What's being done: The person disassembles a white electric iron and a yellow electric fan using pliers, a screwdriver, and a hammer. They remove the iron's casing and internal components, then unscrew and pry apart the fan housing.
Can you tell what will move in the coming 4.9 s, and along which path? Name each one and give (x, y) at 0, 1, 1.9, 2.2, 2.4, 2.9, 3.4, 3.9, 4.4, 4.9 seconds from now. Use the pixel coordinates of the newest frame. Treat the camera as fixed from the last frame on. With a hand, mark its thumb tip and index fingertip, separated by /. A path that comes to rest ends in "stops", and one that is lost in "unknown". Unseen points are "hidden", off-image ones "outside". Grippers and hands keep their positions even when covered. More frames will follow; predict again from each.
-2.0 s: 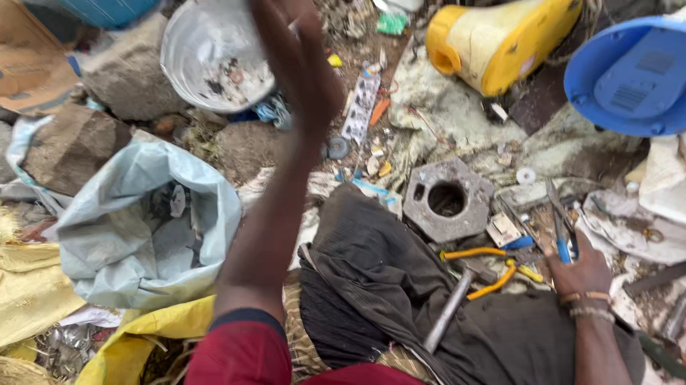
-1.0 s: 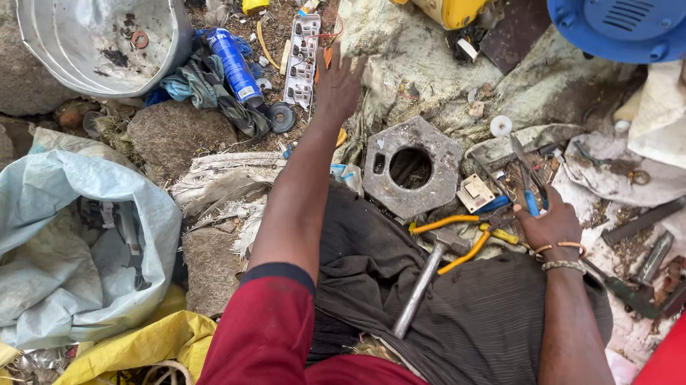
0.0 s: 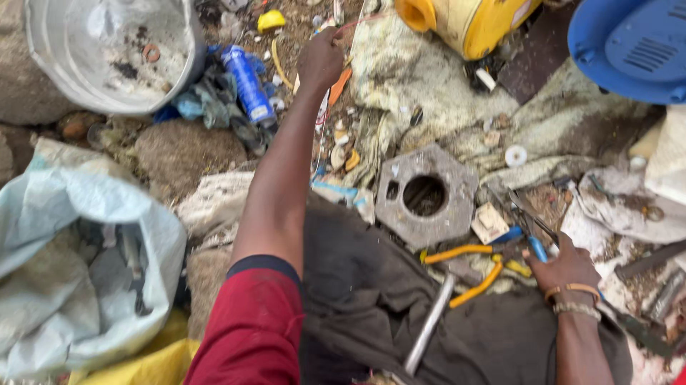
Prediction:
blue-handled pliers: (530, 227) (543, 200) (551, 205) (546, 200) (542, 205) (542, 205) (523, 228) (528, 247) (526, 247) (538, 242)
thin red wire: (352, 26) (275, 40) (298, 120) (73, 277) outside outside hidden hidden hidden hidden
left hand: (335, 32)/(340, 23) (280, 62)/(293, 62) (291, 131)/(312, 122) (87, 345)/(108, 339) outside outside outside/(158, 380) unknown
right hand: (523, 254)/(561, 233) (526, 232)/(564, 212) (529, 230)/(570, 214) (527, 231)/(560, 211) (523, 230)/(558, 210) (529, 237)/(570, 216) (511, 253)/(549, 226) (548, 230)/(558, 229) (541, 227)/(546, 229) (497, 193)/(493, 180)

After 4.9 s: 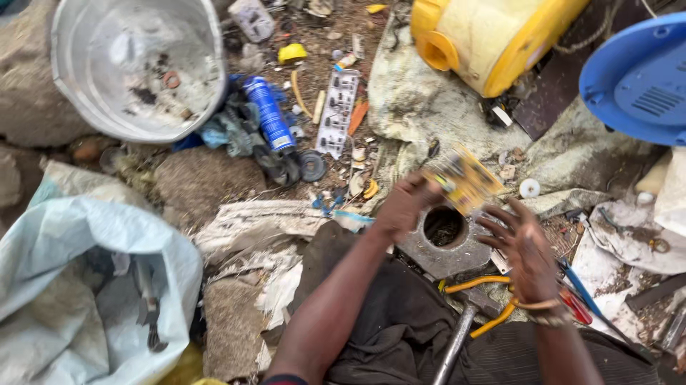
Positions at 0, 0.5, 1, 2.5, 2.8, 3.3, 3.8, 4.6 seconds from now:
small yellow-brown circuit board: (464, 180) (462, 226) hidden hidden hidden hidden hidden hidden
left hand: (434, 184)/(439, 175) (365, 136)/(373, 133) (392, 136)/(397, 141) (409, 137)/(411, 140) (458, 166)/(464, 160) (450, 295)/(454, 289) (381, 325)/(387, 316) (364, 303)/(360, 302)
right hand: (518, 227)/(512, 213) (471, 216)/(465, 194) (386, 64)/(380, 32) (412, 69)/(425, 60) (466, 178)/(469, 173) (505, 281)/(504, 266) (528, 267)/(526, 259) (503, 257)/(516, 264)

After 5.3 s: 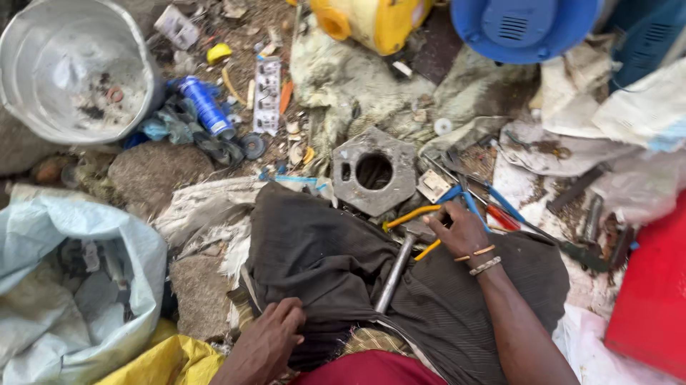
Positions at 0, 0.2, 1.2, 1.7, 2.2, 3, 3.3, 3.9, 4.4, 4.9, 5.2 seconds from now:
yellow and cream appliance housing: (370, 19) (370, 19) outside (388, 6) (377, 156) (375, 150) (333, 126) (323, 128) (330, 121) (336, 138) (334, 144)
red-handled screwdriver: (491, 210) (491, 210) (491, 210) (491, 210) (491, 210) (491, 210) (491, 210) (491, 210) (485, 205) (523, 209) (581, 212)
left hand: (298, 333)/(299, 320) (275, 372)/(276, 369) (346, 127)/(346, 127) (340, 117)/(345, 121) (319, 110)/(315, 103) (382, 183)/(370, 130) (304, 134)/(287, 84) (295, 113)/(272, 86) (294, 110)/(273, 92) (303, 116)/(287, 92) (317, 133)/(289, 97)
right hand: (425, 220)/(441, 219) (424, 216)/(440, 216) (350, 46)/(359, 21) (381, 59)/(398, 51) (353, 210)/(357, 207) (376, 223)/(399, 192) (328, 227)/(337, 180) (458, 234)/(460, 217) (495, 206)/(495, 198) (526, 222)/(533, 205) (564, 255)/(568, 237)

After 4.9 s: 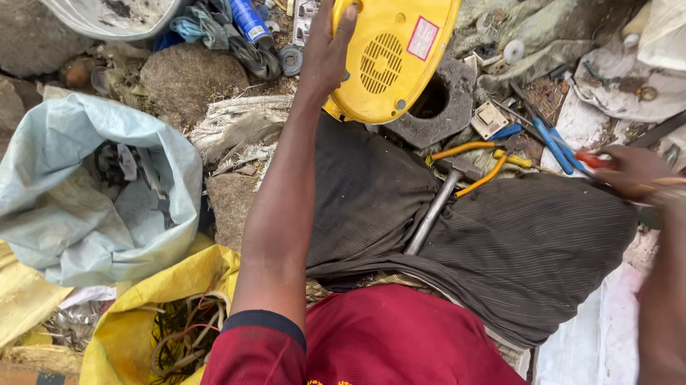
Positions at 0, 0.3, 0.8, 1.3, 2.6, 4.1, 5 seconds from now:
yellow and cream appliance housing: (391, 51) (389, 58) (384, 63) (389, 58) (398, 61) (388, 51) (383, 56)
red-handled screwdriver: (581, 156) (672, 154) (515, 156) (474, 136) (475, 134) (487, 92) (476, 107)
left hand: (357, 21)/outside (371, 42)/outside (368, 46)/(339, 3) (374, 45)/outside (386, 42)/outside (371, 14)/(355, 7) (364, 17)/(351, 11)
right hand: (581, 171)/(592, 153) (638, 201)/(645, 182) (532, 171)/(539, 147) (515, 172)/(489, 144) (510, 160)/(481, 126) (455, 83)/(476, 63) (429, 104)/(449, 77)

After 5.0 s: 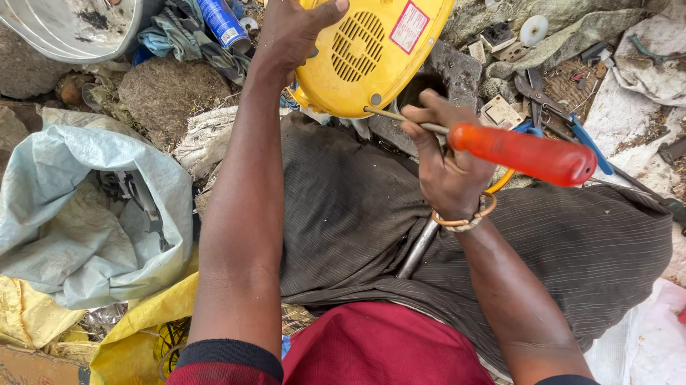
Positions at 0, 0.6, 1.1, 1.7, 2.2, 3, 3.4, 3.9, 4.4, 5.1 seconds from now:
yellow and cream appliance housing: (370, 51) (363, 55) (365, 56) (369, 56) (376, 51) (387, 45) (393, 45) (391, 46) (391, 43) (386, 39)
red-handled screwdriver: (459, 136) (549, 131) (471, 150) (453, 141) (456, 139) (480, 138) (485, 149) (519, 159) (506, 147) (522, 148)
left hand: (341, 10)/(329, 0) (331, 12)/(322, 9) (328, 15)/(321, 13) (331, 15)/(326, 9) (339, 12)/(332, 16) (354, 8)/(347, 13) (359, 8)/(353, 10) (362, 10)/(354, 4) (367, 21)/outside outside
right hand: (407, 128)/(428, 95) (466, 111)/(473, 102) (415, 138)/(428, 129) (396, 136)/(407, 118) (389, 135)/(404, 108) (418, 138)/(455, 74) (542, 170)/(608, 110) (551, 178)/(553, 150) (519, 203)/(487, 157) (534, 156)/(535, 140)

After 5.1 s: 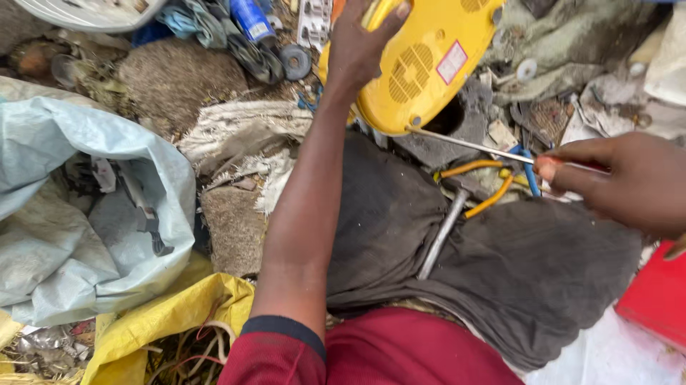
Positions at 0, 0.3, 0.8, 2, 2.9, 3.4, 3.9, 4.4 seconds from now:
red-handled screwdriver: (541, 164) (536, 160) (524, 133) (505, 129) (485, 139) (464, 142) (457, 152) (468, 151)
left hand: (407, 17)/outside (397, 12)/outside (390, 17)/outside (393, 21)/outside (369, 35)/(378, 10) (367, 25)/(375, 4) (373, 21)/outside (367, 18)/outside
right hand: (555, 170)/(550, 158) (565, 178)/(541, 151) (542, 156)/(535, 119) (529, 139)/(517, 106) (490, 148)/(487, 114) (500, 180)/(491, 123) (493, 186)/(488, 154) (486, 176)/(485, 139)

